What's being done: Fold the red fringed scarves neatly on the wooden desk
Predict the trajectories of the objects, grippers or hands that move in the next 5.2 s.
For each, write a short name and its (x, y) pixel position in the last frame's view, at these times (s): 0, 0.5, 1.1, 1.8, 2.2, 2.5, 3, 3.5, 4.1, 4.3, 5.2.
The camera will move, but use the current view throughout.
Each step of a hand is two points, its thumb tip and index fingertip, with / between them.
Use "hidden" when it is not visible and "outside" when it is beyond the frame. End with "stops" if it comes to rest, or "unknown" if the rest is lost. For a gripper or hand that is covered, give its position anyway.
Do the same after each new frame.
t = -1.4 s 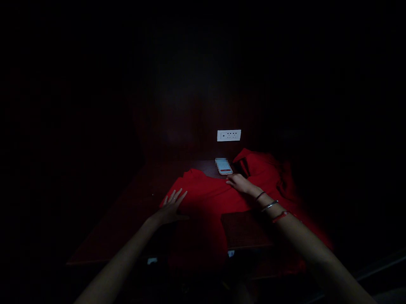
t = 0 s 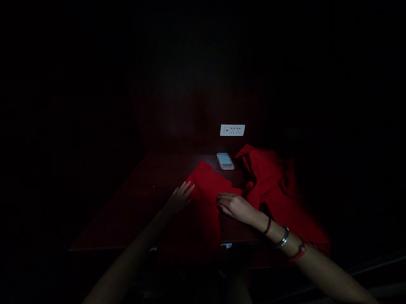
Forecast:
red fringed scarf: (202, 204) (203, 204) (207, 202) (207, 197) (209, 196) (209, 195) (209, 192) (212, 195) (212, 191) stops
left hand: (190, 199)/(193, 186) (190, 189)/(193, 182) (192, 178)/(190, 173) (189, 176)/(190, 179) (201, 188)/(201, 176) (201, 190)/(201, 178) (202, 193)/(202, 179) unknown
right hand: (221, 207)/(215, 204) (230, 201)/(221, 201) (211, 166)/(207, 164) (205, 153)/(204, 156) (204, 163)/(201, 157) (202, 165)/(197, 165) (209, 152)/(207, 153) (203, 159)/(202, 153) (210, 152)/(208, 145) (209, 162)/(208, 155) (220, 174)/(213, 164)

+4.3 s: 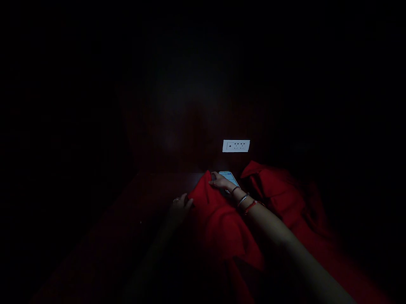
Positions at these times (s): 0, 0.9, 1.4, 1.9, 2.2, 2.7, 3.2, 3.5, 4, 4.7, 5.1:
red fringed scarf: (216, 228) (213, 224) (206, 228) (211, 240) (215, 242) (212, 243) (215, 244) (213, 246) (218, 250) (228, 254) (228, 255)
left hand: (192, 201)/(188, 195) (182, 192)/(181, 186) (185, 203)/(184, 196) (200, 241)/(199, 219) (201, 249)/(199, 219) (206, 258)/(206, 226) (205, 261)/(205, 232) (203, 240)/(200, 219) (215, 274)/(209, 234) (226, 264)/(212, 229) (223, 259)/(217, 229)
right hand: (212, 183)/(210, 174) (226, 200)/(217, 186) (203, 213)/(203, 200) (229, 215)/(224, 208) (240, 199)/(234, 193) (232, 221)/(231, 205) (247, 213)/(237, 196) (220, 245)/(217, 220) (232, 269)/(231, 255) (243, 252)/(244, 253) (240, 250)/(241, 249)

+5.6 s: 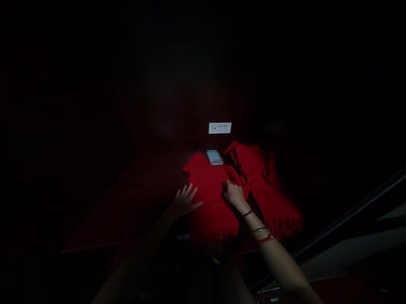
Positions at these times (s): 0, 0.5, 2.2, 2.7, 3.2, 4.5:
red fringed scarf: (211, 199) (210, 199) (213, 192) (211, 193) (213, 194) (200, 192)
left hand: (202, 205)/(197, 188) (197, 200)/(196, 186) (203, 176)/(200, 168) (201, 177)/(198, 167) (199, 176)/(192, 170) (201, 187)/(200, 176)
right hand: (227, 191)/(225, 186) (225, 190)/(221, 185) (233, 163)/(232, 162) (223, 168)/(221, 164) (209, 184)/(216, 173) (225, 174)/(224, 165)

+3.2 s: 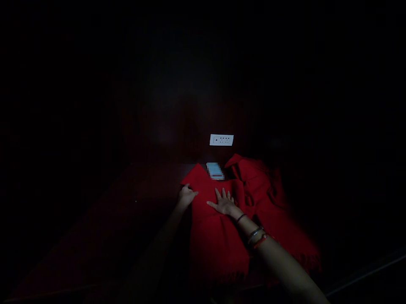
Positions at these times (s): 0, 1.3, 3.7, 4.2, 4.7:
red fringed scarf: (213, 215) (197, 214) (191, 215) (188, 206) (203, 206)
left hand: (197, 194)/(190, 185) (199, 207)/(199, 193) (183, 182)/(187, 181) (182, 166)/(186, 164) (182, 179)/(184, 177)
right hand: (209, 203)/(217, 190) (227, 194)/(227, 183) unknown

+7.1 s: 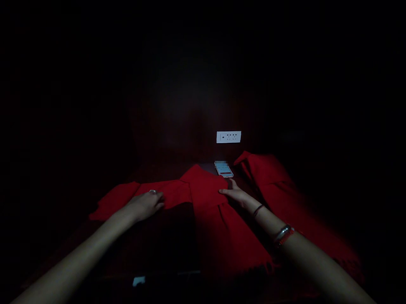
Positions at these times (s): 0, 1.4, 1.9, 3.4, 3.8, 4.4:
red fringed scarf: (204, 204) (209, 211) (208, 211) (202, 212) (202, 211) (200, 208)
right hand: (219, 190)/(224, 178) (230, 206)/(226, 192) (229, 209)/(224, 191) (206, 178)/(206, 176) (200, 194)/(200, 181) (201, 209)/(199, 194)

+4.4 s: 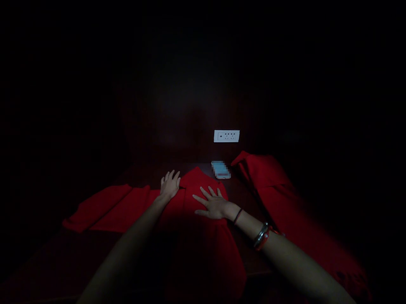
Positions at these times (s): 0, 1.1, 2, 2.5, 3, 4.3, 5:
red fringed scarf: (193, 213) (200, 222) (201, 221) (199, 222) (196, 223) (201, 221) (194, 222)
left hand: (180, 180)/(179, 174) (193, 233)/(195, 210) (196, 212)/(192, 196) (183, 206)/(182, 193) (95, 205)/(92, 201) (197, 175)/(201, 177) (180, 190)/(181, 194)
right hand: (195, 215)/(193, 197) (231, 221)/(226, 211) (209, 210)/(216, 192) (198, 214)/(204, 194) (191, 217)/(194, 198) unknown

